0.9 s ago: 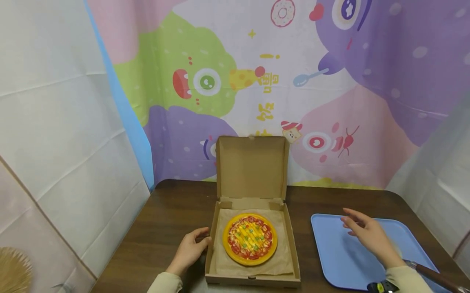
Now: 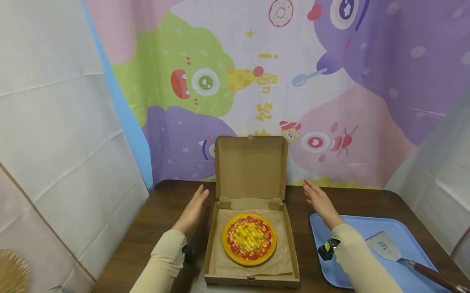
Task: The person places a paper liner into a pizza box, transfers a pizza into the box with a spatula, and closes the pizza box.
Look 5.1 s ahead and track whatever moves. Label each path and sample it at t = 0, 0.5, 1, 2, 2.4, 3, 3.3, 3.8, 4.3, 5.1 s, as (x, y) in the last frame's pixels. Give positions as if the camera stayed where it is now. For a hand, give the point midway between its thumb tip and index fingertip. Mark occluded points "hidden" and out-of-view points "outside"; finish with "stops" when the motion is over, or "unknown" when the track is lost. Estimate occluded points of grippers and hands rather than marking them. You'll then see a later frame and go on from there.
cardboard pizza box with hinged lid: (251, 170) (251, 170) (251, 170) (252, 171) (252, 172) (253, 176) (253, 180) (253, 184) (253, 188) (253, 203)
left hand: (205, 186) (207, 181) (210, 179) (215, 180) (214, 182) (214, 184) (214, 187) (212, 191) (211, 194) (213, 201)
right hand: (299, 180) (285, 177) (279, 180) (284, 182) (286, 183) (286, 184) (287, 186) (288, 190) (288, 195) (286, 199)

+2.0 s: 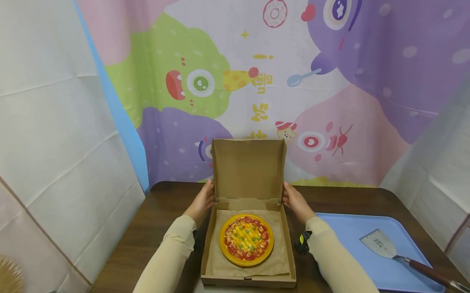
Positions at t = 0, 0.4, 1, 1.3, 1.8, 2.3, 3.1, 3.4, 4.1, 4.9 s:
cardboard pizza box with hinged lid: (248, 172) (249, 173) (249, 177) (250, 180) (250, 184) (250, 188) (250, 203) (250, 207) (250, 215) (249, 222)
left hand: (211, 181) (211, 183) (211, 185) (210, 188) (209, 191) (208, 195) (210, 202) (209, 205) (207, 213) (207, 219)
right hand: (281, 182) (282, 182) (283, 184) (283, 186) (285, 190) (285, 195) (282, 199) (284, 202) (285, 208) (285, 217)

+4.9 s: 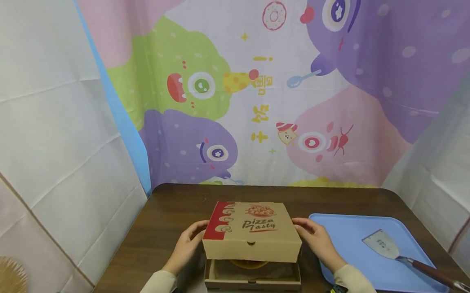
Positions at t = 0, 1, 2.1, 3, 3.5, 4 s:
cardboard pizza box with hinged lid: (251, 223) (252, 228) (252, 232) (252, 234) (252, 236) hidden
left hand: (209, 221) (212, 234) (215, 243) stops
right hand: (287, 218) (287, 235) (286, 244) (284, 243) (282, 243) unknown

